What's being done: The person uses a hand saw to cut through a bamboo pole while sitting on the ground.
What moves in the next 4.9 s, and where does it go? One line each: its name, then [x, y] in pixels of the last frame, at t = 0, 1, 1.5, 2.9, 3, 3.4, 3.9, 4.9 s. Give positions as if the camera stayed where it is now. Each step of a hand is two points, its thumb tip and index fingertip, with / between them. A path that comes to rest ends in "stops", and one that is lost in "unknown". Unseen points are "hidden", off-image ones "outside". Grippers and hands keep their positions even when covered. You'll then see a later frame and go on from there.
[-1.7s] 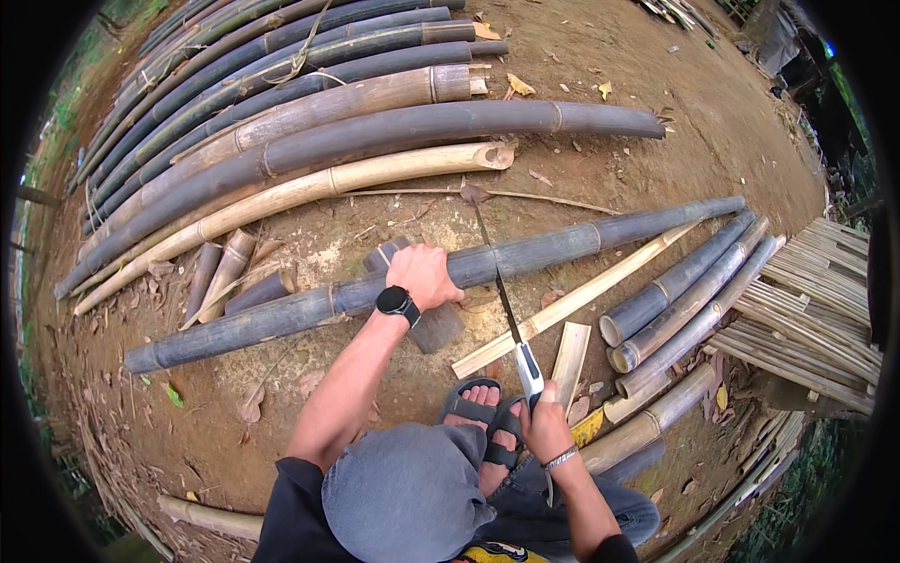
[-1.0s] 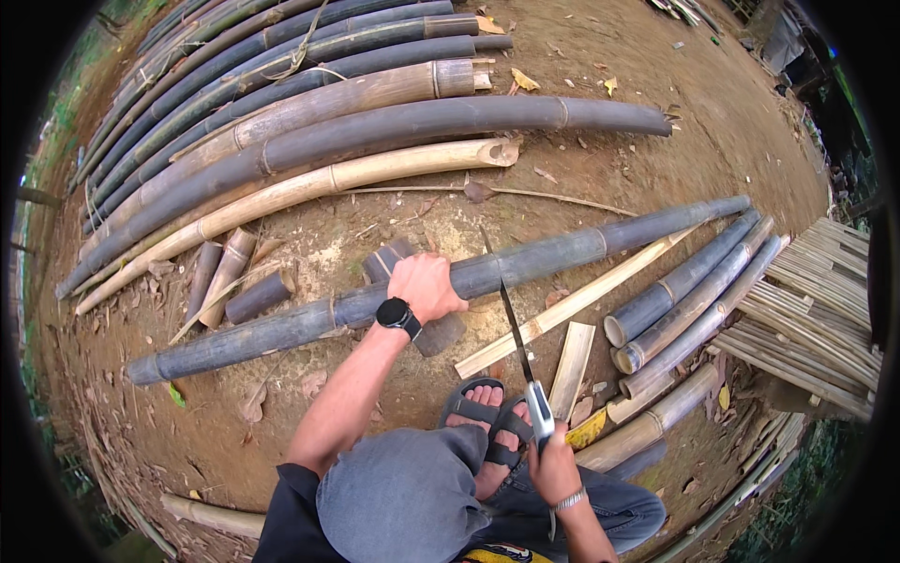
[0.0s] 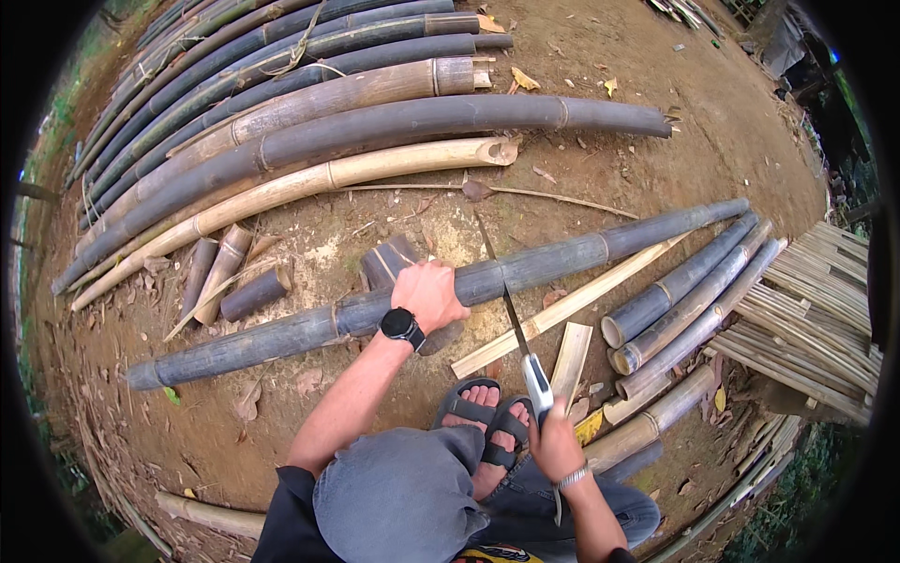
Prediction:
hand saw with white and black handle: [529, 358] [519, 345] [514, 339] [525, 371] [510, 317] [517, 354] [512, 325] [507, 339]
long blue-grey bamboo pole: [478, 283] [477, 279] [460, 264] [467, 260] [465, 259] [461, 260] [466, 261] [457, 259]
left hand: [462, 306]/[439, 286] [459, 307]/[441, 281] [434, 294]/[405, 264] [440, 283]/[408, 255] [442, 288]/[410, 260] [434, 294]/[405, 265] [434, 289]/[408, 261] [429, 288]/[403, 255]
right hand: [532, 421]/[553, 403] [520, 408]/[543, 389] [517, 410]/[540, 389] [524, 415]/[547, 402] [517, 394]/[539, 379] [517, 419]/[543, 399] [522, 397]/[542, 378] [513, 400]/[536, 383]

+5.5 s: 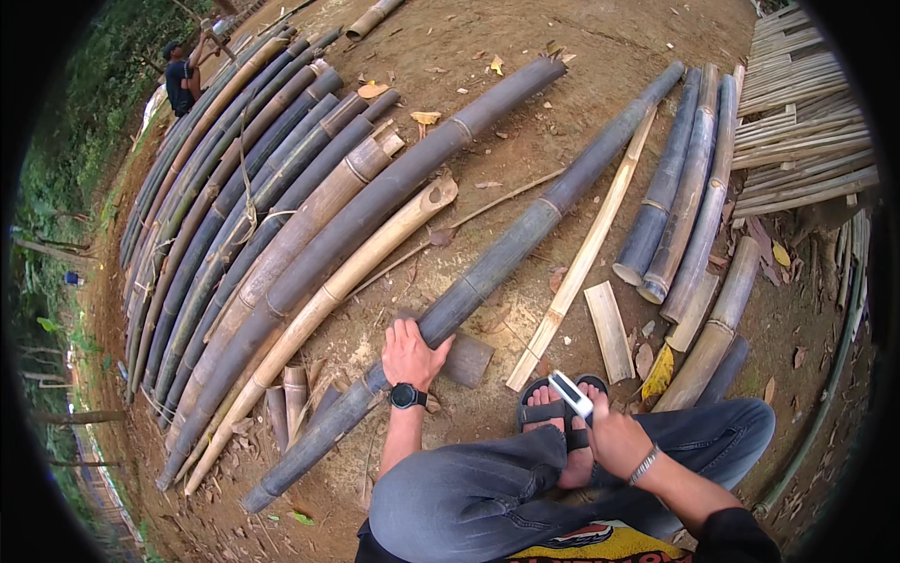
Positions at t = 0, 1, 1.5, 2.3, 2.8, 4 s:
hand saw with white and black handle: [555, 377] [525, 338] [562, 339] [582, 389] [545, 352] [536, 354]
left hand: [448, 331]/[412, 322] [458, 339]/[424, 328] [465, 339]/[432, 326] [463, 339]/[430, 328] [464, 340]/[428, 328] [457, 339]/[420, 327]
right hand: [583, 417]/[595, 397] [571, 397]/[582, 378] [579, 399]/[585, 370] [606, 441]/[620, 415] [580, 400]/[589, 384] [571, 401]/[581, 382]

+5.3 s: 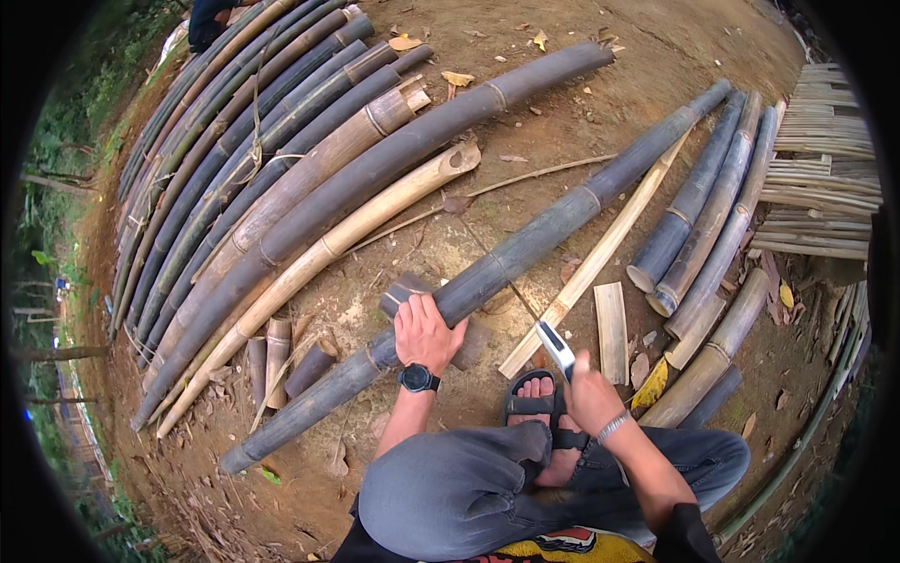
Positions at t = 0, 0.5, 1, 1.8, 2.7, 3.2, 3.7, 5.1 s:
hand saw with white and black handle: [543, 327] [565, 346] [594, 385] [560, 345] [560, 334] [534, 322] [541, 330] [505, 216]
long blue-grey bamboo pole: [475, 284] [481, 285] [481, 291] [470, 280] [487, 287] [471, 279] [472, 275] [462, 248]
left hand: [463, 318]/[432, 305] [464, 320]/[435, 304] [465, 322]/[436, 301] [464, 311]/[430, 295] [473, 318]/[437, 303] [463, 313]/[427, 298] [458, 316]/[430, 289] [445, 295]/[418, 264]
right hand: [576, 404]/[592, 380] [589, 422]/[605, 397] [600, 430]/[620, 400] [584, 402]/[600, 379] [578, 393]/[596, 368] [566, 383]/[580, 364] [568, 390]/[584, 369] [484, 208]/[488, 237]

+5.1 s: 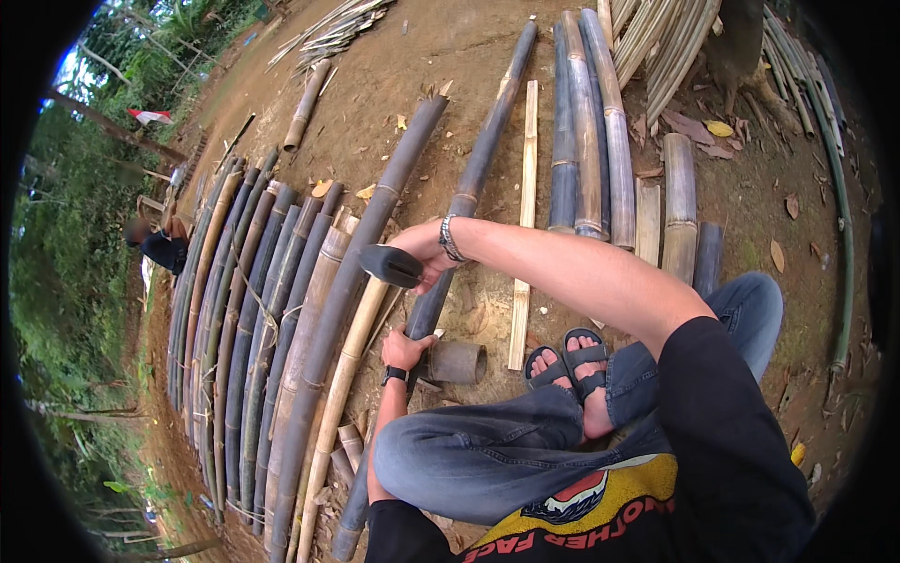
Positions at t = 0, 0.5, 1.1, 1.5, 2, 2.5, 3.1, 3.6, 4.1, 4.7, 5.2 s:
hand saw with white and black handle: [390, 265] [504, 303] [527, 302] [547, 314] [531, 303] [537, 304] [517, 301] [535, 321] [520, 329] [514, 330] [526, 347]
long blue-grey bamboo pole: [429, 303] [450, 306] [463, 306] [459, 313] [460, 308] [462, 308] [464, 308] [443, 312] [447, 322] [456, 331] [435, 334]
left hand: [436, 339]/[409, 331] [452, 344]/[423, 335] [465, 344]/[440, 339] [465, 349]/[438, 339] [460, 346]/[434, 334] [457, 346]/[430, 333] [465, 348]/[437, 337] [445, 350]/[419, 339] [443, 362]/[414, 349] [455, 365]/[425, 353] [437, 363]/[410, 352]
right hand: [374, 268]/[390, 281] [566, 341]/[531, 308] [576, 332]/[574, 302] [590, 337]/[585, 314] [585, 337]/[582, 311] [593, 338]/[588, 309] [569, 331]/[566, 304] [565, 341]/[564, 317] [554, 346]/[552, 329] [550, 351]/[547, 331] [574, 380]/[562, 340]

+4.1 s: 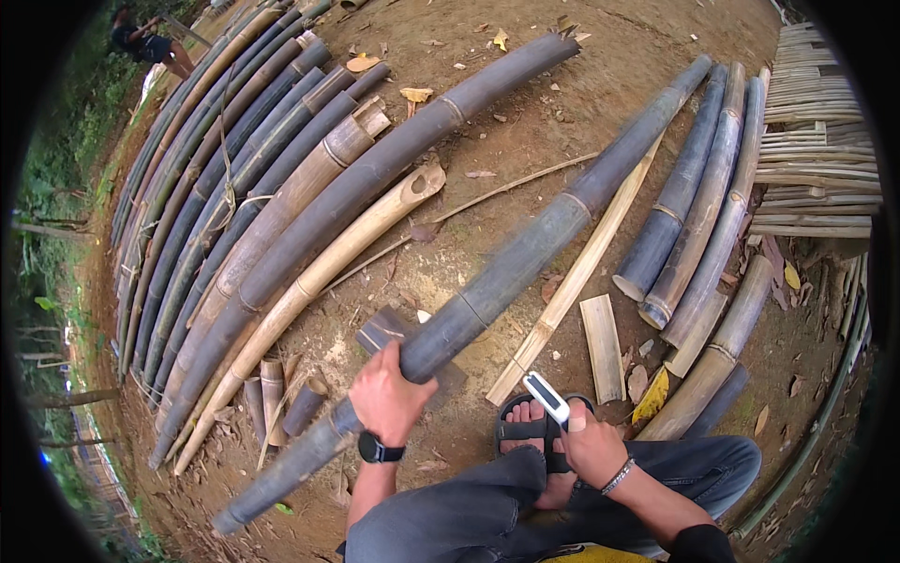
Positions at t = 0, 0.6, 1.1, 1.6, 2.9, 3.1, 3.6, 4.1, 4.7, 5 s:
hand saw with white and black handle: [532, 379] [525, 378] [528, 402] [518, 381] [513, 360] [548, 410] [531, 397] [511, 364] [521, 375] [528, 380]
long blue-grey bamboo pole: [451, 328] [455, 340] [428, 330] [437, 325] [452, 343] [449, 348] [443, 349] [441, 341] [450, 349] [448, 350]
left hand: [424, 376]/[394, 342] [436, 384]/[406, 350] [415, 370]/[386, 340] [411, 366]/[382, 335] [431, 389]/[399, 357] [430, 395]/[397, 362] [430, 394]/[395, 362] [433, 391]/[396, 358] [445, 395]/[411, 363] [442, 395]/[408, 363]
right hand: [560, 420]/[567, 401] [554, 425]/[561, 400] [559, 464]/[572, 420] [564, 446]/[572, 418] [557, 432]/[566, 404] [568, 451]/[579, 425] [566, 446]/[575, 423] [563, 429]/[568, 402] [571, 437]/[578, 409] [574, 434]/[579, 407]

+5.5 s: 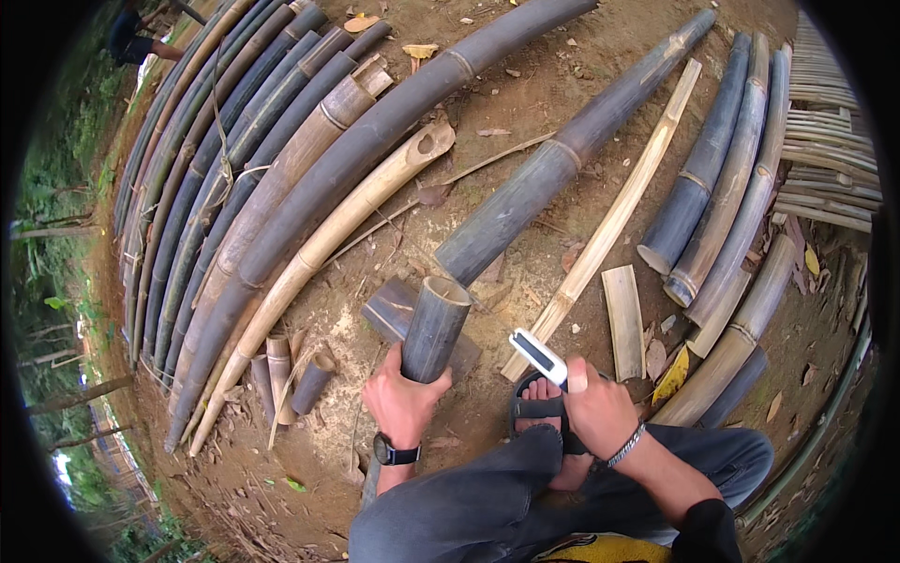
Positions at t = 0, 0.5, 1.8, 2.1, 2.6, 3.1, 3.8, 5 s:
hand saw with white and black handle: [517, 336] [525, 326] [573, 311] [565, 258] [561, 309] [539, 319] [531, 317] [585, 207]
long blue-grey bamboo pole: [439, 317] [455, 315] [452, 302] [455, 300] [456, 296] [456, 289] [457, 290] [482, 316]
left hand: [452, 372]/[411, 345] [458, 364]/[418, 335] [447, 349]/[423, 293] [455, 343]/[419, 299] [455, 338]/[430, 306] [447, 334]/[423, 291] [446, 332]/[421, 302] [477, 352]/[447, 312]
right hand: [574, 403]/[583, 374] [571, 378]/[578, 354] [586, 370]/[606, 346] [575, 324]/[594, 299] [571, 366]/[590, 345] [560, 371]/[578, 346] [555, 371]/[574, 351] [537, 268]/[570, 249]

